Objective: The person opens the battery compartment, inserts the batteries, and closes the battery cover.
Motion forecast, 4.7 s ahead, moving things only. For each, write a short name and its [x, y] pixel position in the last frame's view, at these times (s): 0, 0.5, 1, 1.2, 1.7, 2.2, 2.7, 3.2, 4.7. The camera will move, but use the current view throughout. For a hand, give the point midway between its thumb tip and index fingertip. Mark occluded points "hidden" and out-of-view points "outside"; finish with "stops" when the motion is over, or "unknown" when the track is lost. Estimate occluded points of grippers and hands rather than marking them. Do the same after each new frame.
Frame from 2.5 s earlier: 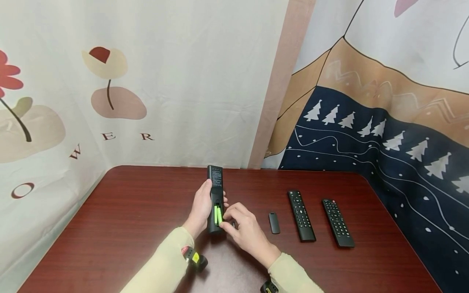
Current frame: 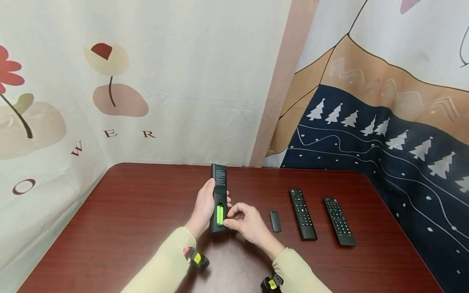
right hand: [220, 222] [225, 220] [231, 219] [233, 218] [242, 218] [247, 216] [252, 214] [257, 214] [264, 216]

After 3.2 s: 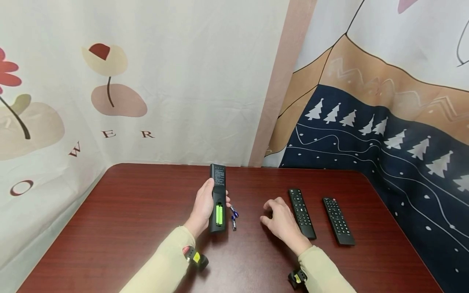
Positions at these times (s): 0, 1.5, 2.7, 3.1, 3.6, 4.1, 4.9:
black battery cover: hidden [272, 217] [266, 215] [264, 214] [260, 213] [255, 212] [247, 214]
right hand: [256, 214] [263, 216] [256, 212] [254, 211] [250, 210] [245, 209] [238, 208]

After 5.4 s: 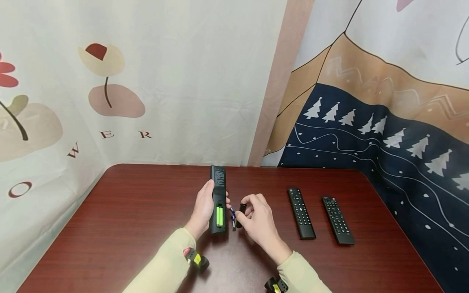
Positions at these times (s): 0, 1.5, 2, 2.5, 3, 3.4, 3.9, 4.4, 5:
black battery cover: [241, 215] [232, 213] [230, 213] [229, 213] [228, 213] [227, 213] stops
right hand: [233, 209] [224, 209] [221, 209] [220, 209] stops

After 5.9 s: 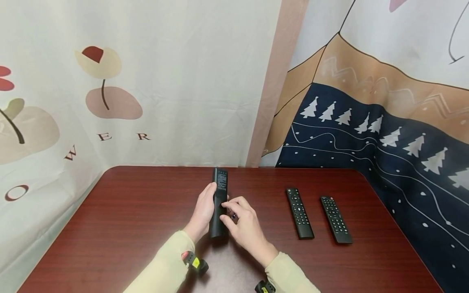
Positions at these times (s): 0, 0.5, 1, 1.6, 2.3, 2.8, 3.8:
black remote with white buttons: [219, 203] [215, 204] [209, 204] [199, 205] [189, 205] [183, 207] [171, 210]
left hand: [211, 183] [208, 184] [204, 185] [198, 185] [186, 186] [180, 188] [170, 192]
right hand: [215, 211] [220, 210] [227, 209] [237, 207] [248, 204] [255, 204] [274, 201]

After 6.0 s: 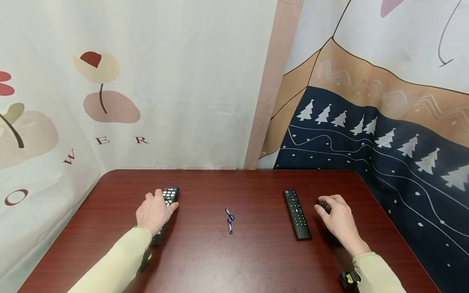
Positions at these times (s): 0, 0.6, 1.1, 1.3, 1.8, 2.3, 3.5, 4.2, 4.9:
black remote with dark buttons: [333, 220] [332, 221] [332, 220] [332, 220] [331, 221] [331, 220] [330, 217] [325, 214] [315, 211]
left hand: [160, 200] [159, 201] [159, 201] [159, 199] [164, 198] [168, 199] [174, 200] [176, 199] [182, 198]
right hand: [312, 203] [319, 203] [322, 204] [322, 206] [322, 208] [322, 210] [322, 206] [317, 202] [307, 198]

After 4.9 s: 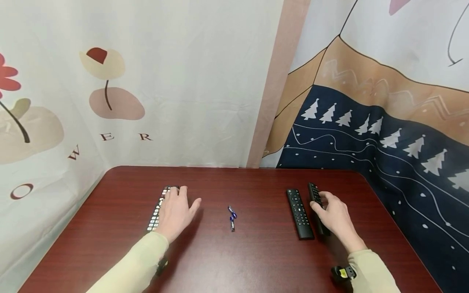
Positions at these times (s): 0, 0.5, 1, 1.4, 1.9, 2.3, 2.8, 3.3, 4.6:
black remote with dark buttons: [319, 211] [307, 208] [294, 205] [285, 204] [278, 204] [273, 204] [270, 204] [266, 204] [261, 205]
left hand: [185, 196] [192, 195] [200, 195] [208, 198] [216, 198] [223, 200] [232, 204] [240, 207] [258, 218]
right hand: [311, 198] [300, 195] [287, 193] [279, 194] [271, 193] [267, 193] [264, 193] [259, 194] [255, 192]

